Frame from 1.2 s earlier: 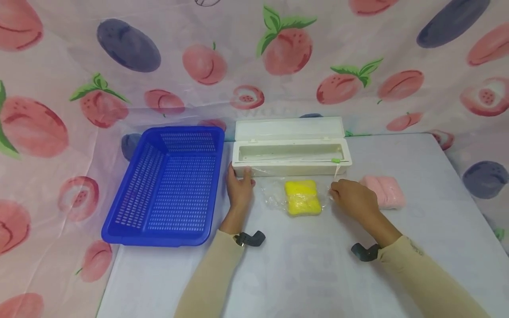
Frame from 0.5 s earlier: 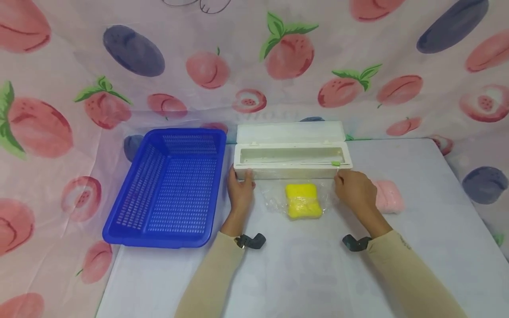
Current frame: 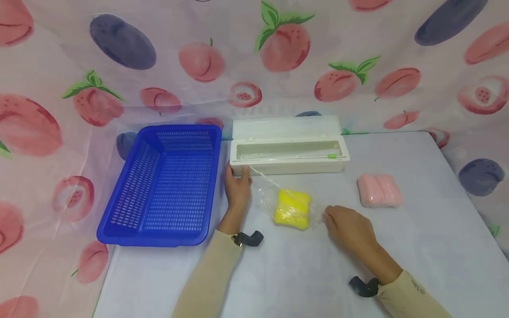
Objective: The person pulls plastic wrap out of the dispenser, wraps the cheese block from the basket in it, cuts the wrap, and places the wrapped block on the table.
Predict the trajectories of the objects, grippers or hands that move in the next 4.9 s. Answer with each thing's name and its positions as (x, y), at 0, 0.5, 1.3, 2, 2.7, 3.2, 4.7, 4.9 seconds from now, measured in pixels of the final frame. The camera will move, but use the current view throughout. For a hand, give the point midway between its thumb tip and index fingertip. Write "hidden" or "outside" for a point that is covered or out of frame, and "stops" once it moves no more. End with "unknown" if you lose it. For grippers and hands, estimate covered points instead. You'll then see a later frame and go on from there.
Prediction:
yellow cheese block: (292, 209) (292, 210) (292, 210) (291, 209) (300, 217) (296, 211) stops
clear plastic wrap sheet: (289, 206) (292, 205) (293, 208) (292, 208) (300, 221) (296, 218) (298, 225) (299, 224)
left hand: (242, 163) (239, 169) (247, 213) (290, 214) (287, 209) (287, 195) (292, 211) (294, 219)
right hand: (328, 218) (345, 186) (343, 221) (307, 217) (307, 195) (302, 191) (300, 211) (301, 219)

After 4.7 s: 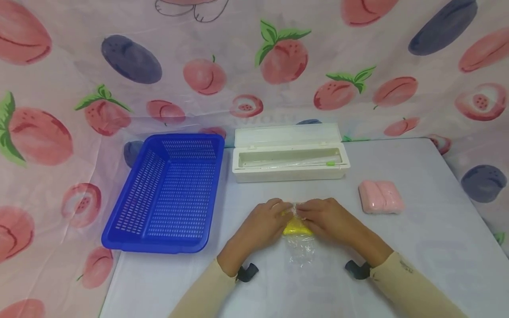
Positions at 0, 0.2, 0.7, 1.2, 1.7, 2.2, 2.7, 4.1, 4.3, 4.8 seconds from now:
yellow cheese block: (297, 222) (298, 220) (296, 220) (295, 218) (294, 219) (296, 219) (296, 219) (303, 215) (307, 212) (337, 193)
clear plastic wrap sheet: (299, 231) (300, 231) (299, 231) (298, 224) (295, 219) (296, 217) (296, 218) (303, 215) (307, 212) (337, 193)
left hand: (292, 218) (295, 226) (291, 239) (293, 231) (292, 221) (292, 214) (293, 225) (297, 208) (301, 204) (329, 191)
right hand: (301, 218) (301, 226) (305, 237) (302, 224) (301, 222) (300, 221) (304, 229) (307, 203) (316, 198) (352, 198)

